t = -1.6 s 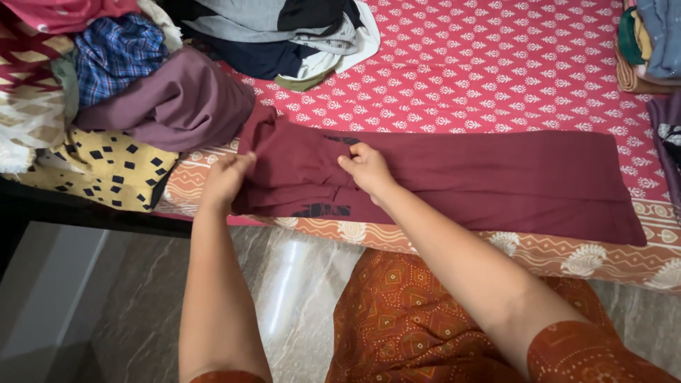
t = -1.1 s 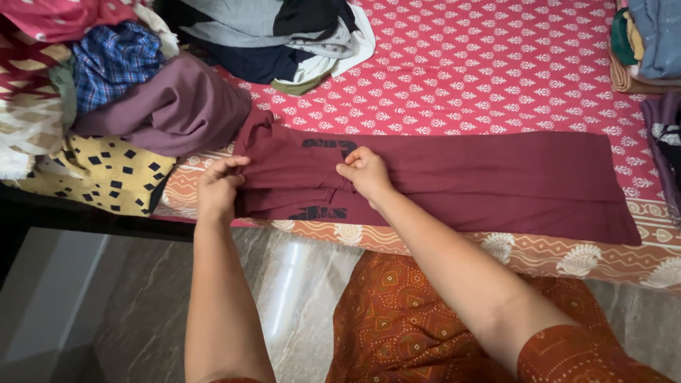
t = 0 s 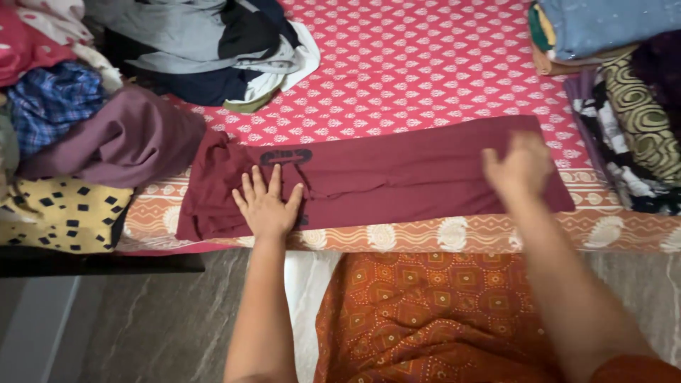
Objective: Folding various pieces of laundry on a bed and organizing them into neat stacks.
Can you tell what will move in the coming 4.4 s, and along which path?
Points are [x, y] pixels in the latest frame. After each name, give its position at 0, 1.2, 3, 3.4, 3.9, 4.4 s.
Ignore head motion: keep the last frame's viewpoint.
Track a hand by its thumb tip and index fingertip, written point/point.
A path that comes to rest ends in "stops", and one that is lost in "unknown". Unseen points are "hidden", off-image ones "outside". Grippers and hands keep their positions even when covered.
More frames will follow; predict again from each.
maroon T-shirt: [372, 179] [385, 181] [438, 184] [398, 194] stops
left hand: [301, 187]/[275, 165] [322, 192]/[282, 168] [317, 155]/[298, 149] [294, 144]/[291, 149] [257, 137]/[256, 144] [267, 162]/[255, 148]
right hand: [491, 150]/[517, 138] [556, 164]/[550, 114] [569, 137]/[574, 70] [455, 189]/[453, 151] [460, 187]/[459, 148] [464, 185]/[466, 144]

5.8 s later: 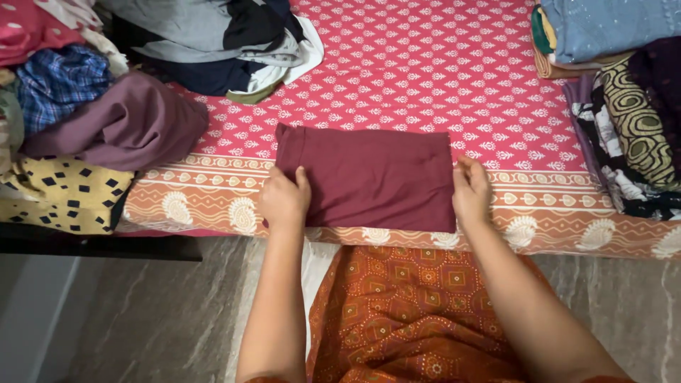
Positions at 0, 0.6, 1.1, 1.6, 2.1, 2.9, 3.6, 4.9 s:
maroon T-shirt: [367, 179] [371, 179] [376, 186] [378, 183] [475, 182] [415, 194] stops
left hand: [298, 169]/[277, 176] [297, 162]/[286, 161] [316, 153]/[304, 134] [370, 182]/[352, 153] [483, 221]/[458, 179] [377, 178]/[381, 180] [364, 186]/[363, 198] [362, 180]/[360, 193]
right hand: [452, 167]/[455, 155] [441, 169]/[451, 157] [418, 178]/[435, 154] [431, 189]/[442, 150] [540, 185]/[542, 127] [419, 180]/[411, 158] [397, 147]/[408, 133] [446, 188]/[466, 184]

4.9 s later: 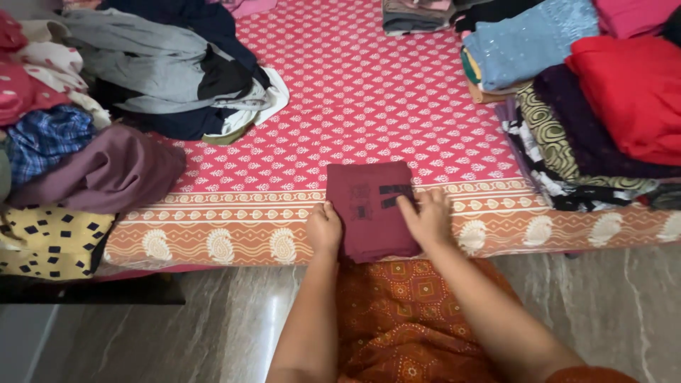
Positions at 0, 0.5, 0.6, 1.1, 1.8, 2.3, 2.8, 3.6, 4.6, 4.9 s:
maroon T-shirt: [372, 209] [364, 219] [334, 216] [387, 248] [413, 122] outside outside outside stops
grey and black long-sleeved garment: [165, 69] [165, 69] [165, 69] [165, 69] [165, 69] [165, 69] [165, 69] [165, 69] [172, 84] [176, 76]
left hand: [328, 201]/[328, 213] [339, 200]/[336, 194] [317, 202]/[342, 186] [335, 210]/[365, 188] [365, 152]/[381, 156] [362, 133]/[378, 128] [366, 128]/[381, 124] [262, 126]/[253, 108] [248, 126]/[234, 119] [236, 111]/[231, 111]
right hand: [399, 201]/[418, 196] [365, 204]/[372, 176] [357, 228]/[348, 204] [441, 231]/[436, 216] [447, 140]/[443, 135] outside [430, 8]/[426, 20] [355, 126]/[364, 108] [367, 184]/[373, 162] [366, 185]/[373, 163]

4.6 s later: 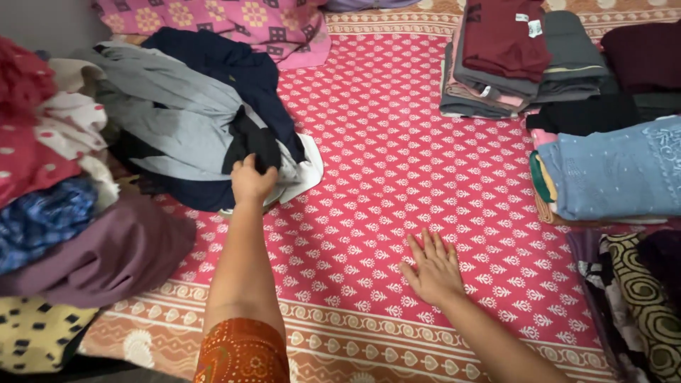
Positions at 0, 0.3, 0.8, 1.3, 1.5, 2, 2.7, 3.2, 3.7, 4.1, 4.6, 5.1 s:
grey and black long-sleeved garment: [181, 122] [185, 116] [249, 242] [310, 319] [320, 329] [403, 336] [406, 291] outside outside outside outside outside
left hand: [269, 166]/[254, 155] [256, 149]/[251, 147] [373, 190]/[371, 172] outside [414, 362]/[407, 340] [368, 338]/[348, 315] [358, 306]/[350, 289] [284, 302]/[289, 302] [235, 294]/[202, 275] [428, 348]/[430, 310] [288, 331]/[297, 305] [173, 309]/[164, 302]
right hand: [402, 262]/[412, 233] [401, 263]/[412, 233] [422, 272]/[434, 247] [445, 294]/[429, 276] [441, 293]/[428, 276] [572, 245]/[520, 226] [482, 277]/[497, 273] [602, 273]/[603, 251] [516, 315]/[512, 296] [445, 350]/[442, 332] [509, 259]/[509, 232] [650, 208]/[659, 183]

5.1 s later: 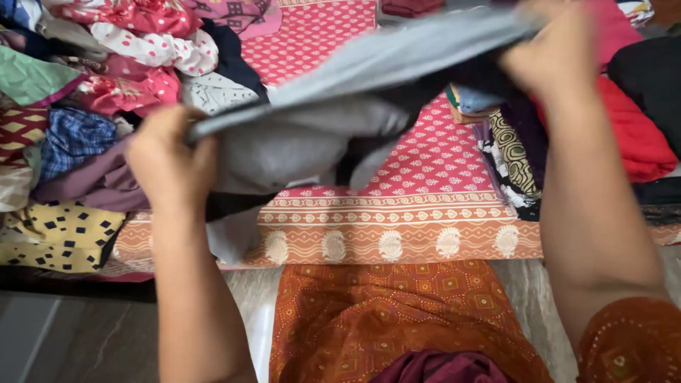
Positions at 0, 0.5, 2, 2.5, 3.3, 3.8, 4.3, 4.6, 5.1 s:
grey and black long-sleeved garment: [330, 117] [340, 176] [334, 207] [390, 191] [371, 141] [370, 108] [367, 150] [357, 142] [366, 150]
left hand: [202, 133]/[198, 119] [244, 187]/[238, 176] [337, 220]/[323, 232] [372, 200]/[380, 210] [229, 148]/[210, 139] [302, 76]/[283, 48] [348, 178]/[342, 169] [360, 178]/[361, 175] [403, 253]/[408, 245]
right hand: [490, 69]/[492, 52] [450, 139]/[430, 124] [393, 194]/[389, 188] [511, 120]/[492, 102] [512, 58]/[511, 57] [500, 77]/[509, 70] [433, 188]/[442, 169] [472, 107]/[472, 105] [420, 195]/[429, 179]

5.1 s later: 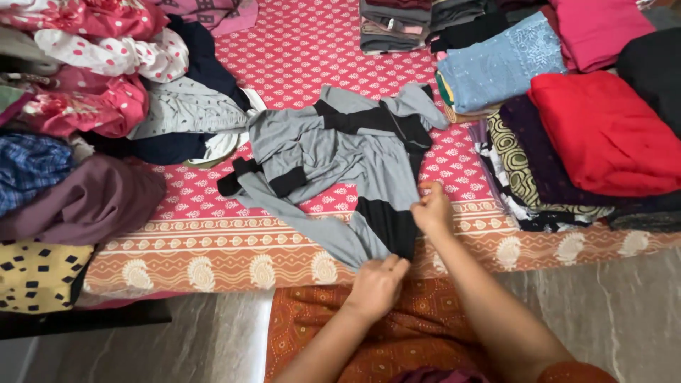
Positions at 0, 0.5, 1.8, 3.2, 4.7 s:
grey and black long-sleeved garment: [351, 160] [347, 174] [336, 172] [338, 165] [367, 209]
left hand: [396, 276]/[402, 269] [266, 257]/[266, 245] [287, 226]/[275, 220] [294, 218]/[280, 213] [298, 257]/[300, 245]
right hand: [413, 203]/[422, 185] [431, 221]/[431, 202] [347, 137]/[347, 133] [307, 164]/[296, 159] [409, 223]/[400, 217]

